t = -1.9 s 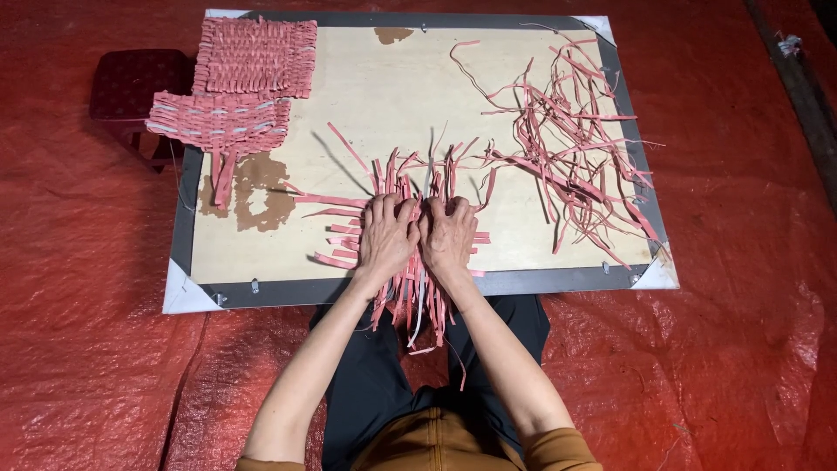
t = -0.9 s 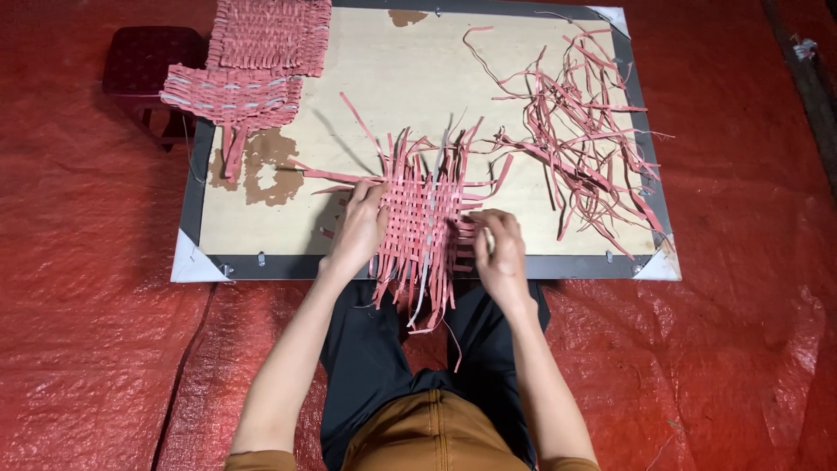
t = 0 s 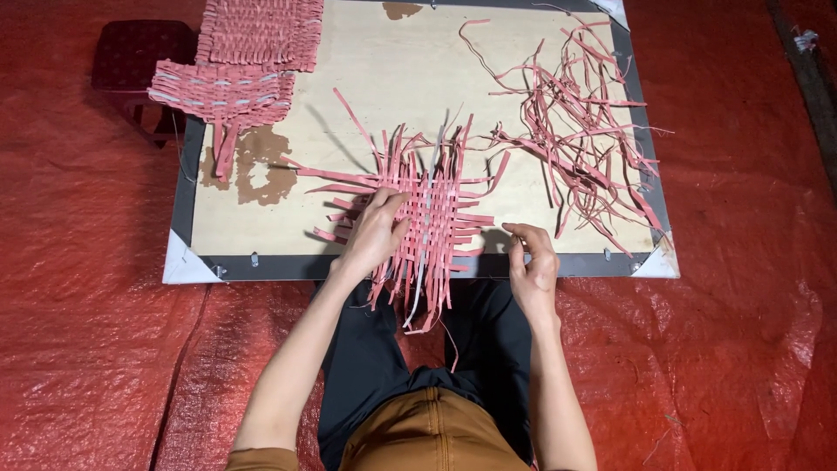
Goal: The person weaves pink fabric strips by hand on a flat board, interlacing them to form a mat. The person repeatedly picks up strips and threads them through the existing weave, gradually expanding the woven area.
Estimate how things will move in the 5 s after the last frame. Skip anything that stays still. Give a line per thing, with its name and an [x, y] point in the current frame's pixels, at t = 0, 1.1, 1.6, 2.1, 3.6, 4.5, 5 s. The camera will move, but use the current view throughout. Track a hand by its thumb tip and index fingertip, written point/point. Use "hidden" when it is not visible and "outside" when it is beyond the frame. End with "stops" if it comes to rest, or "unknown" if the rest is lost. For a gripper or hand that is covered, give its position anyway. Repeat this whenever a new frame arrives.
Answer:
left hand: [408, 225]/[412, 199] [437, 223]/[442, 184] [436, 223]/[441, 186] [435, 225]/[439, 186] [421, 224]/[421, 182] [421, 225]/[419, 183] [419, 226]/[426, 180]
right hand: [519, 241]/[505, 227] [455, 212]/[469, 179] [458, 214]/[466, 195] [455, 215]/[463, 195] [455, 203]/[460, 195] [436, 213]/[432, 192] [434, 212]/[432, 193]

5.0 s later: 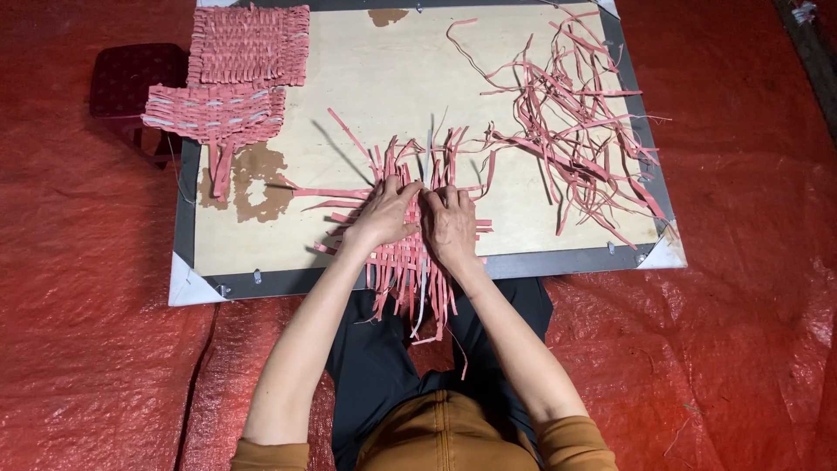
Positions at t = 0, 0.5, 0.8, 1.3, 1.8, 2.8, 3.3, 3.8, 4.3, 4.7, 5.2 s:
left hand: [416, 231]/[419, 184] [417, 230]/[418, 185] [415, 236]/[417, 189] [416, 235]/[421, 181] [416, 234]/[418, 186] [416, 232]/[422, 184] [431, 226]/[423, 186] [433, 225]/[419, 191] [431, 224]/[418, 186] [406, 221]/[410, 186] [408, 224]/[406, 188]

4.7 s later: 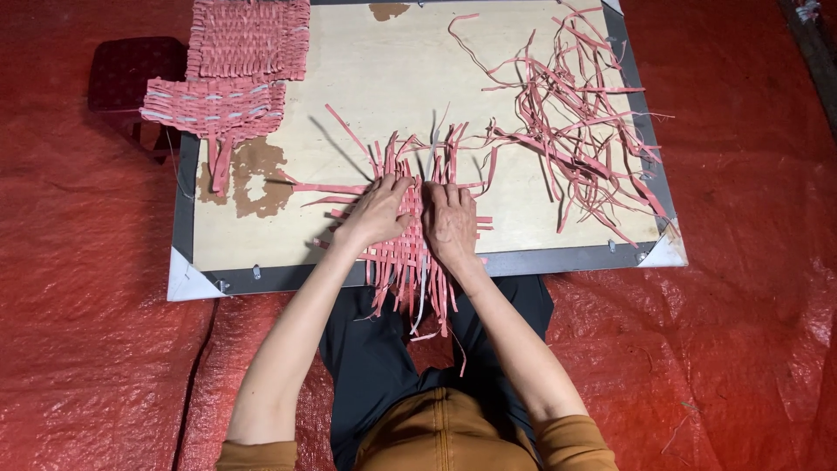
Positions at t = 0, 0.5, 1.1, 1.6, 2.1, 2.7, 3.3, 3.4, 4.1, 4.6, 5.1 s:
left hand: [407, 219]/[412, 184] [410, 222]/[408, 185] [410, 223]/[411, 193] [410, 224]/[414, 191] [411, 224]/[415, 192] [407, 224]/[400, 188] [410, 225]/[404, 190] [410, 225]/[405, 190] [410, 224]/[406, 190] [395, 218]/[397, 179] [399, 220]/[392, 192]
right hand: [430, 212]/[428, 187] [431, 213]/[422, 197] [431, 213]/[425, 192] [431, 214]/[430, 190] [431, 215]/[430, 191] [430, 213]/[423, 190] [429, 212]/[423, 193] [429, 212]/[423, 193] [430, 213]/[422, 192] [431, 215]/[416, 190] [409, 210]/[426, 185]

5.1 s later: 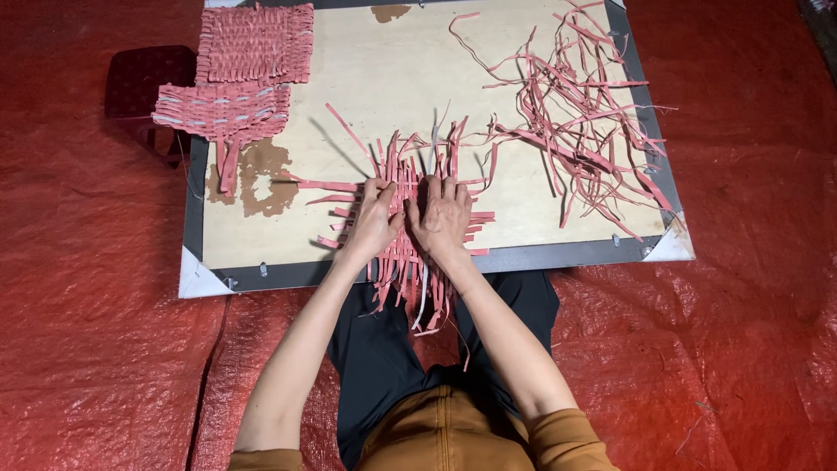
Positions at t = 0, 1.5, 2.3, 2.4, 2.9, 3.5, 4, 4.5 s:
left hand: [403, 218]/[395, 190] [398, 220]/[407, 191] [402, 218]/[415, 195] [402, 219]/[416, 196] [401, 221]/[409, 191] [400, 220]/[404, 194] [399, 221]/[406, 194] [400, 221]/[410, 198]

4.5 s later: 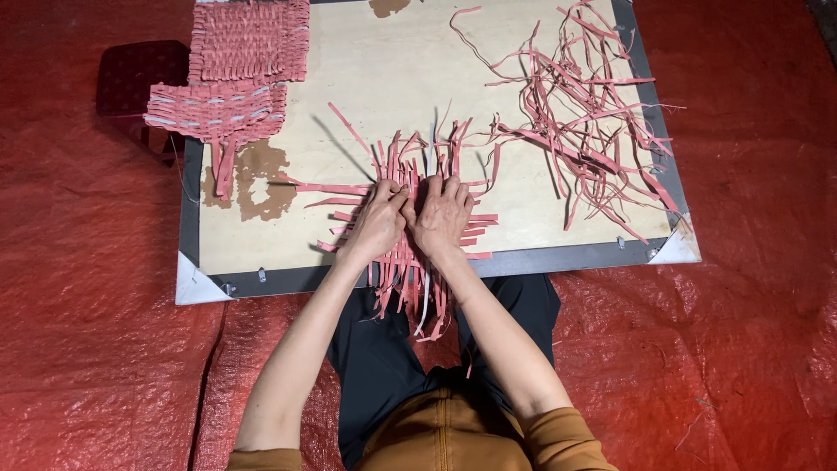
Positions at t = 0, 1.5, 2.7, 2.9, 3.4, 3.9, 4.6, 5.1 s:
left hand: [399, 219]/[409, 195] [397, 218]/[410, 187] [397, 220]/[406, 187] [396, 222]/[406, 188] [393, 221]/[409, 190] [389, 219]/[398, 177] [391, 221]/[402, 188] [391, 221]/[401, 184]

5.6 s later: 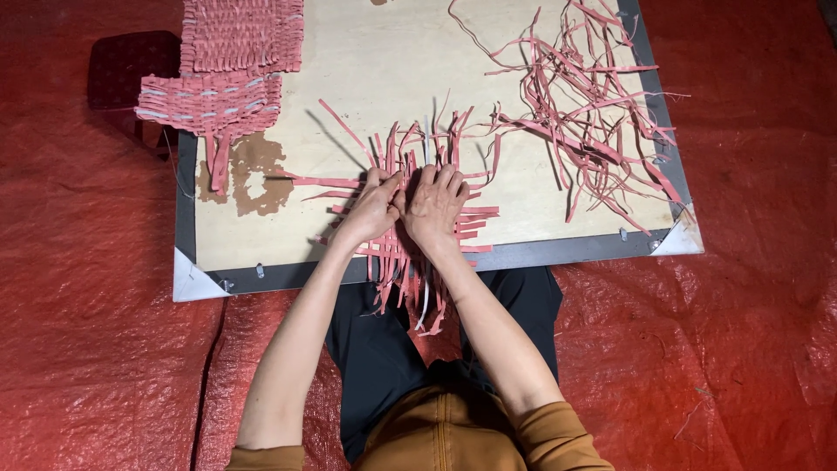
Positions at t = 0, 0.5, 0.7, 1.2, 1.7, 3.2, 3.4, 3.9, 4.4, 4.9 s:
left hand: [391, 213]/[401, 177] [390, 215]/[394, 173] [392, 212]/[389, 178] [386, 211]/[389, 181] [387, 211]/[393, 181] [377, 215]/[380, 185] stops

